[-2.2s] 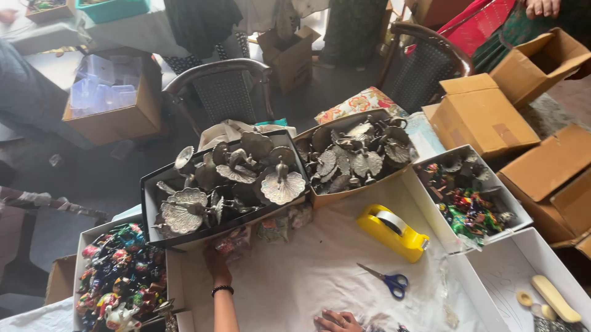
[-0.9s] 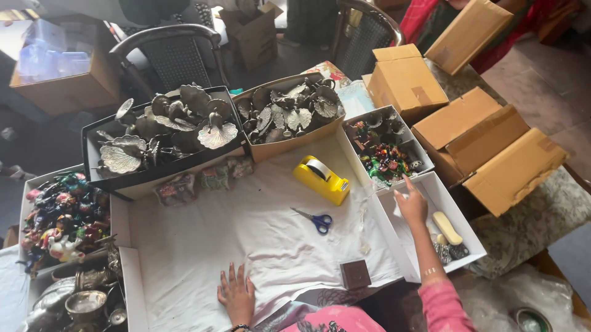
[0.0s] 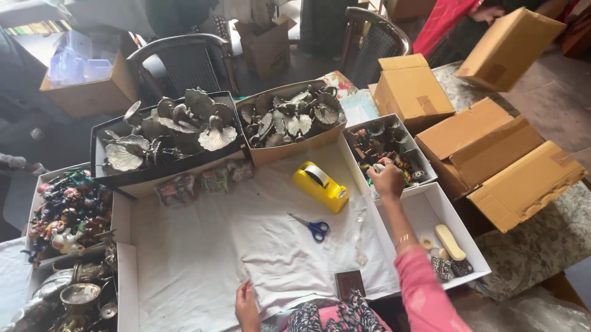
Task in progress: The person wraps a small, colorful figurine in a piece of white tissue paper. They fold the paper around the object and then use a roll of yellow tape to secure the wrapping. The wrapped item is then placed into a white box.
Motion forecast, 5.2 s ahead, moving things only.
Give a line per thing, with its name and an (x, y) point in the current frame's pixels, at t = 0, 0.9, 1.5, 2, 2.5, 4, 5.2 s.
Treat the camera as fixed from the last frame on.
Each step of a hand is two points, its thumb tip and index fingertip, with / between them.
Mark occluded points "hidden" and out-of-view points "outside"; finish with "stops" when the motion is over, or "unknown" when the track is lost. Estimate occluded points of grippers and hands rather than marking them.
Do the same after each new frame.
small black and red animal figurine: (379, 169) (273, 237) (277, 248) (279, 243) stops
white tissue paper: hidden (281, 244) (284, 237) (281, 229) (286, 236) (278, 227) (278, 229)
left hand: (252, 284)/(245, 276) (261, 239)/(277, 232) (278, 252)/(275, 247) (273, 245)/(272, 241) (273, 242)/(271, 241) (276, 239)/(273, 239) (274, 238)/(273, 238)
right hand: (371, 167)/(379, 161) (286, 251)/(275, 243) (287, 242)/(283, 237) (279, 247)/(273, 240) (288, 247)/(278, 239) (288, 232)/(286, 228) (282, 236)/(278, 234)

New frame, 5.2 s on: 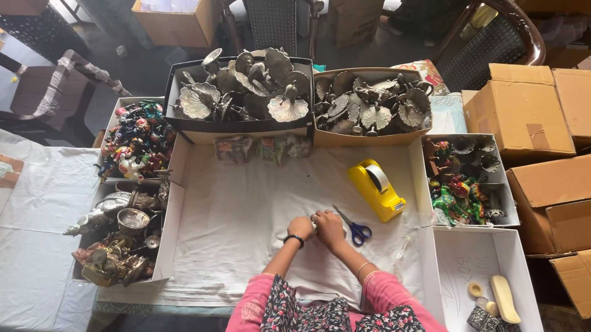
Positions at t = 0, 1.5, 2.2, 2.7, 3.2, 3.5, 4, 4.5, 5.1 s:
small black and red animal figurine: (312, 228) hidden hidden (320, 225) (323, 229) (324, 232) hidden hidden hidden
white tissue paper: (316, 219) (320, 218) (312, 217) (312, 212) (311, 208) (315, 212) (320, 218) (322, 214) (323, 209)
left hand: (308, 224)/(307, 224) (316, 232)/(316, 233) (320, 237)/(316, 234) (316, 232)/(316, 232) (315, 230)/(314, 230) (317, 241)/(315, 238) (321, 237)/(321, 239) stops
right hand: (318, 227)/(315, 224) (313, 217)/(311, 213) (310, 212)/(306, 208) (320, 194)/(321, 191) (310, 203)/(309, 201) (320, 195)/(322, 194) (320, 212)/(320, 208) (319, 219)/(318, 213) (322, 207)/(324, 203)

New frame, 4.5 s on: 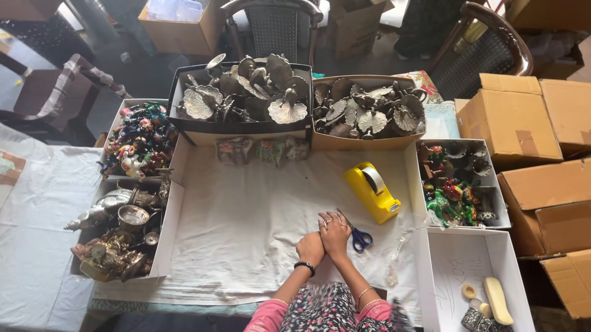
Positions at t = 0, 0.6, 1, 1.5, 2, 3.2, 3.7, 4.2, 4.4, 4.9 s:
white tissue paper: (322, 216) (324, 212) (325, 209) (327, 212) hidden hidden hidden (333, 228) (335, 228) (329, 219)
left hand: (320, 239)/(319, 242) (323, 238)/(321, 239) (324, 237)/(320, 240) (320, 236)/(319, 237) (321, 240)/(320, 240) (322, 244)/(320, 243) (319, 227)/(319, 228) (321, 228)/(317, 228) (326, 237)/(325, 239) (324, 232)/(322, 232)
right hand: (320, 221)/(319, 216) (323, 210)/(325, 206) (323, 211)/(325, 204) (322, 212)/(325, 210) (336, 243)/(324, 218) (335, 263)/(320, 231) (330, 239)/(322, 227) (342, 244)/(328, 224) (336, 236)/(331, 222) (331, 233)/(326, 219)

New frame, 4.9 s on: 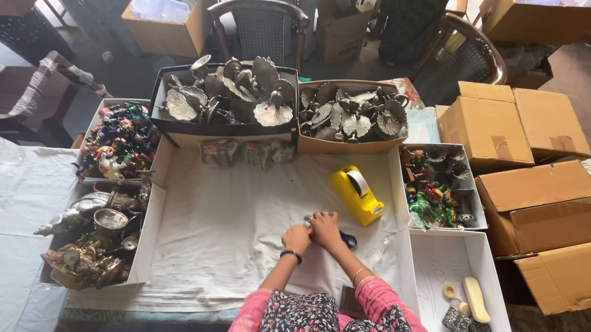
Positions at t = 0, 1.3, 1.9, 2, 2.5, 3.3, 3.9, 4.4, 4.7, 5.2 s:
small black and red animal figurine: (309, 231) (309, 240) (318, 253) (317, 249) (285, 232) stops
white tissue paper: (309, 220) (316, 228) (320, 237) (323, 234) (318, 236) (312, 261) (310, 259) (310, 253) (310, 254) (311, 248)
left hand: (305, 234)/(303, 234) (302, 236)/(302, 237) (325, 259)/(308, 243) (325, 256)/(307, 241) (291, 244)/(274, 231) (295, 272)/(302, 258) (297, 265)/(297, 261) (299, 255)/(296, 254) (299, 251)/(296, 251) (303, 257)/(296, 246)
right hand: (311, 235)/(307, 221) (315, 247)/(314, 235) (332, 233)/(331, 231) (334, 234)/(334, 232) (325, 237)/(326, 232) (330, 267)/(318, 259) (324, 264)/(321, 260) (319, 257)/(324, 253) (319, 254)/(323, 253) (321, 252)/(327, 237)

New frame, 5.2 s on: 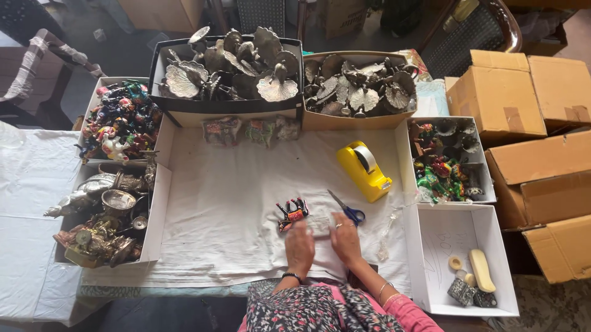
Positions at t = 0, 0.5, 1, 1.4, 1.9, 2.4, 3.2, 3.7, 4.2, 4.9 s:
small black and red animal figurine: (294, 214) (294, 214) (298, 211) (306, 231) (313, 228) (308, 226) (302, 228) (299, 223) (293, 219) (295, 221)
white tissue paper: (319, 225) (316, 228) (323, 219) (316, 217) (316, 215) (311, 210) (308, 214) (303, 215) (295, 224) (294, 226)
left hand: (312, 234)/(305, 223) (304, 238)/(300, 223) (303, 225)/(296, 224) (316, 230)/(303, 230) (321, 233)/(303, 203) (315, 233)/(299, 207) (312, 225)/(300, 211) (300, 229)/(302, 219) (293, 232)/(300, 228) (296, 230)/(300, 230)
right hand: (329, 228)/(335, 214) (323, 227)/(328, 209) (318, 221)/(319, 219) (315, 214)/(320, 216) (313, 212)/(316, 211) (318, 213)/(320, 205) (312, 224)/(320, 205) (307, 221)/(293, 208) (306, 228)/(291, 218) (303, 237)/(292, 220)

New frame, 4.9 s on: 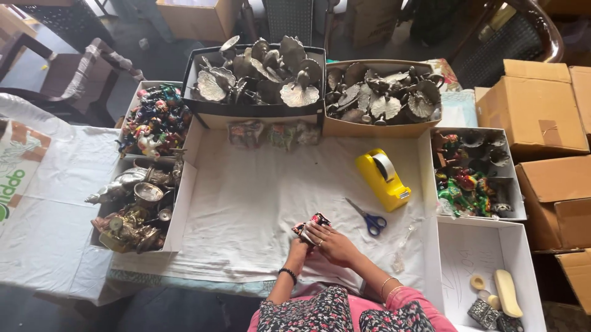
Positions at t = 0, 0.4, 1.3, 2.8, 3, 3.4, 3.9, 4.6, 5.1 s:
small black and red animal figurine: (310, 228) (304, 227) (317, 223) (312, 230) (313, 229) (314, 221) (321, 216) stops
white tissue paper: (309, 233) (305, 232) (333, 205) (326, 218) (321, 226) (322, 219) stops
left hand: (312, 238)/(316, 238) (307, 240)/(313, 238) (311, 227)/(308, 225) (301, 227)/(299, 212) (307, 239)/(305, 219) (316, 235)/(311, 216) (315, 225)/(316, 214) (317, 221)/(315, 218) (316, 220)/(315, 219)
right hand: (317, 245)/(307, 227) (314, 241)/(303, 225) (337, 212)/(335, 200) (325, 225)/(323, 210) (324, 237)/(317, 222) (320, 231)/(317, 227) (319, 231)/(316, 225) (322, 227)/(318, 222) (325, 228)/(322, 223)

